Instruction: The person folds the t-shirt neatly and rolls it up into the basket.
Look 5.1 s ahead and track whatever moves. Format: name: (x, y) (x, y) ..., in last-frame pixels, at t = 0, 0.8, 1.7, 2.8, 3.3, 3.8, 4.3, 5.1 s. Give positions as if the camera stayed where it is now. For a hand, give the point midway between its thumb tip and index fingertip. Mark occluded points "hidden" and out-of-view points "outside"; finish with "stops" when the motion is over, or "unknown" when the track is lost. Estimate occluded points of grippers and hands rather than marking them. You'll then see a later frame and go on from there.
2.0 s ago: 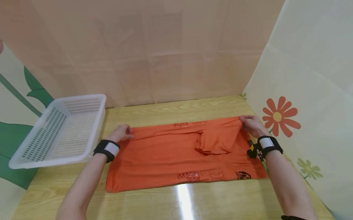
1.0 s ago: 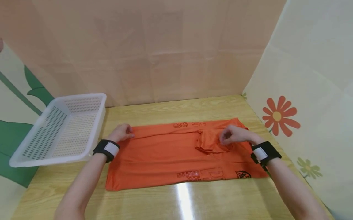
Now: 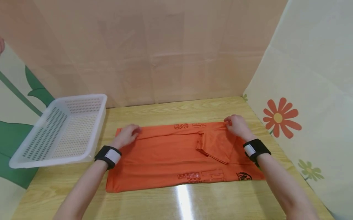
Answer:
right hand: (235, 123) (230, 126) (227, 140) (224, 131) (221, 127) (221, 128) (217, 126) (214, 121)

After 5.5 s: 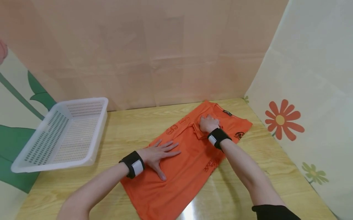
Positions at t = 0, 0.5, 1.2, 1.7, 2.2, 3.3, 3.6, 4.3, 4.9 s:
left hand: (182, 165) (177, 168) (187, 172) (197, 174) (202, 175) (172, 116) (170, 117) (165, 119) (159, 186)
right hand: (210, 119) (213, 119) (201, 116) (190, 116) (179, 117) (194, 113) (195, 113) (199, 114) (228, 180)

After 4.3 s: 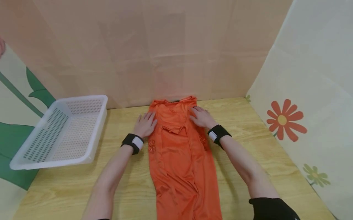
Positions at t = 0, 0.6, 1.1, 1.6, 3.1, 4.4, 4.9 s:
left hand: (165, 118) (159, 186) (167, 197) (160, 208) outside (174, 218) (171, 214)
right hand: (200, 113) (228, 181) (227, 194) (238, 201) (232, 215) outside (225, 219)

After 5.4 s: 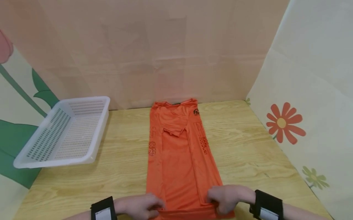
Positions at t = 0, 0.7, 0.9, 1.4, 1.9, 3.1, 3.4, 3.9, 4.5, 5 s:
left hand: (171, 214) (173, 210) (176, 208) (175, 207) (174, 206) (172, 206) (171, 202) (176, 199) (174, 205) (170, 198)
right hand: (227, 209) (216, 202) (216, 202) (218, 201) (220, 200) (217, 200) (217, 196) (215, 190) (215, 199) (218, 189)

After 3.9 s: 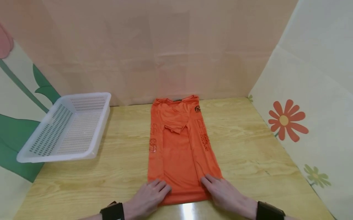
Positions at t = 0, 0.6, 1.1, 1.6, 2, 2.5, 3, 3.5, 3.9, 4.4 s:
left hand: (176, 195) (175, 201) (171, 194) (171, 190) (174, 194) (175, 193) (174, 186) (178, 193) (177, 187) (175, 179)
right hand: (216, 187) (215, 197) (218, 187) (211, 194) (215, 190) (216, 182) (212, 186) (213, 182) (212, 181) (210, 183)

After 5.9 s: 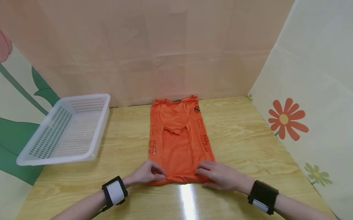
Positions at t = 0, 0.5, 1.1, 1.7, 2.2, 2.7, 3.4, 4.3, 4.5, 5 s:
left hand: (174, 178) (174, 183) (172, 183) (169, 182) (170, 182) (173, 191) (171, 178) (174, 180) (173, 177) (171, 170)
right hand: (207, 180) (210, 179) (212, 176) (210, 174) (210, 180) (210, 177) (209, 175) (209, 170) (209, 169) (206, 169)

